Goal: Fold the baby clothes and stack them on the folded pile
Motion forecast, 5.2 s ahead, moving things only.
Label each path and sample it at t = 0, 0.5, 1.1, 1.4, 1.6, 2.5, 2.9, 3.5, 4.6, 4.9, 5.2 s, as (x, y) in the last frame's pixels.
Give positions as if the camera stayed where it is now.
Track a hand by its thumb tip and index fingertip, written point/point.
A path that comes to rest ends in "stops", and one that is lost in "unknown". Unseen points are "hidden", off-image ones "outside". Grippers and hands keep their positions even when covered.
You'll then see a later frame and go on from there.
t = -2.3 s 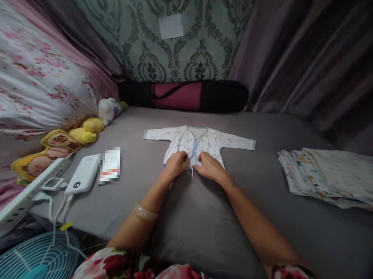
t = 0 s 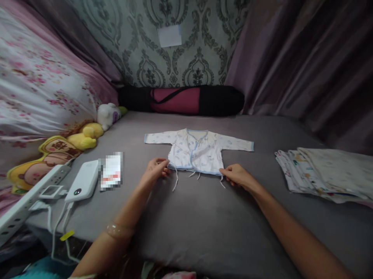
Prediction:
left hand: (170, 161)/(168, 161) (166, 164)/(165, 163) (189, 156)/(190, 159) (189, 149)/(192, 149) (190, 142)/(194, 140) (196, 142)/(195, 143) (196, 142)/(198, 145) (197, 143)/(196, 144) (190, 148)/(191, 145) (208, 140)/(211, 141) (226, 150)/(225, 148)
right hand: (219, 169)/(226, 179) (223, 172)/(229, 180) (222, 158)/(223, 160) (217, 146)/(215, 149) (198, 140)/(201, 144) (199, 140)/(199, 145) (199, 138)/(198, 143) (198, 144)/(195, 143) (207, 146)/(204, 142) (195, 156)/(198, 149) (198, 164)/(197, 152)

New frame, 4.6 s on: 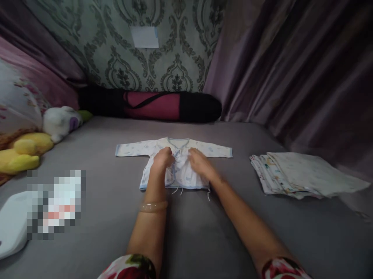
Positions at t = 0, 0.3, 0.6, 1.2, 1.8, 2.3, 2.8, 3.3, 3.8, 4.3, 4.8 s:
left hand: (171, 158)/(172, 154) (190, 149)/(193, 149) (208, 157)/(207, 155) (203, 148)/(203, 147) (183, 173)/(183, 163) (200, 151)/(202, 147) (208, 153)/(203, 145) (199, 157)/(196, 148) (166, 188)/(169, 187) (150, 197)/(145, 195) (124, 183)/(122, 189)
right hand: (189, 156)/(186, 151) (178, 168)/(180, 159) (181, 175)/(179, 162) (183, 169)/(184, 158) (191, 188)/(188, 173) (231, 147)/(233, 150) (232, 147)/(231, 146) (209, 149)/(209, 144) (161, 159)/(158, 156) (161, 160)/(161, 161) (168, 156)/(166, 157)

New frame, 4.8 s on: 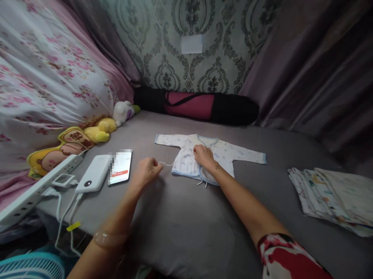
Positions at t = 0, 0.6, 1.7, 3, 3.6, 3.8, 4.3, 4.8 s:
left hand: (162, 165)/(159, 169) (180, 150)/(181, 148) (174, 169)/(177, 169) (203, 172)/(200, 159) (192, 163)/(191, 155) (194, 166)/(192, 159) (203, 172)/(199, 173) (198, 168)/(197, 169)
right hand: (197, 151)/(194, 152) (188, 163)/(183, 160) (174, 198)/(178, 179) (197, 134)/(197, 134) (209, 157)/(210, 150) (202, 167)/(207, 157) (206, 155)/(204, 154) (207, 152)/(203, 151)

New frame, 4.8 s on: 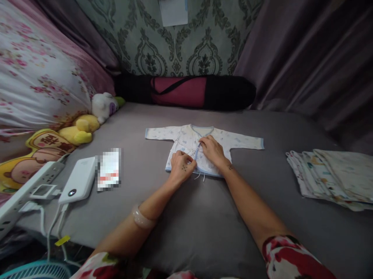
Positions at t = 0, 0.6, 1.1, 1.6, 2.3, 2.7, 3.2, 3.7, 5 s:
left hand: (194, 161)/(193, 163) (191, 164)/(192, 164) (184, 160)/(188, 158) (191, 157)/(198, 152) (227, 140)/(224, 133) (229, 142)/(226, 132) (233, 148)/(228, 133) (214, 127)/(212, 128) (201, 133)/(203, 128)
right hand: (202, 143)/(198, 142) (196, 152)/(199, 145) (190, 155)/(194, 145) (204, 145)/(206, 137) (261, 141)/(263, 141) (262, 136)/(260, 137) (252, 121)/(254, 122) (224, 125)/(224, 123) (219, 138)/(223, 131)

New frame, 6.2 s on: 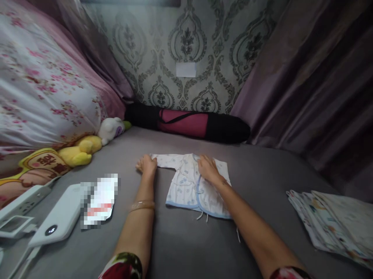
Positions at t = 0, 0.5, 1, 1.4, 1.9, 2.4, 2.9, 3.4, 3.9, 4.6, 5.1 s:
left hand: (154, 158)/(150, 159) (153, 150)/(153, 157) (167, 140)/(164, 146) (194, 146)/(192, 144) (182, 162)/(185, 152) (182, 165)/(185, 157) (196, 169)/(195, 161) (197, 169)/(196, 161) (205, 195)/(206, 180) (168, 191)/(167, 187) (170, 198)/(168, 198)
right hand: (200, 160)/(199, 156) (179, 159)/(181, 157) (179, 158)/(181, 155) (207, 151)/(197, 156) (204, 159)/(202, 160) (211, 166)/(211, 161) (199, 169)/(199, 161) (209, 170)/(209, 161) (217, 193)/(213, 180) (239, 216)/(230, 202) (237, 236)/(236, 239)

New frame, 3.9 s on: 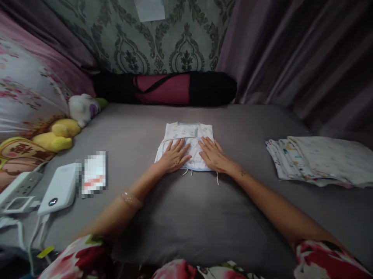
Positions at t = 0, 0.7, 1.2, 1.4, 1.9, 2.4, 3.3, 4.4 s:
white baby shirt with blue trim: (188, 145) (187, 148) (188, 148) (188, 147) (187, 147) (188, 147) (193, 167) (193, 150)
left hand: (190, 155)/(190, 143) (153, 157)/(154, 155) (157, 163)/(156, 163) (157, 161)/(157, 157) (155, 170)/(162, 161) (157, 167)/(166, 164) (157, 187)/(170, 186) (168, 140)/(169, 138)
right hand: (200, 152)/(197, 142) (218, 166)/(212, 157) (216, 181)/(215, 183) (212, 176)/(211, 179) (205, 170)/(199, 170) (222, 168)/(208, 165) (239, 189)/(222, 185) (219, 141)/(218, 139)

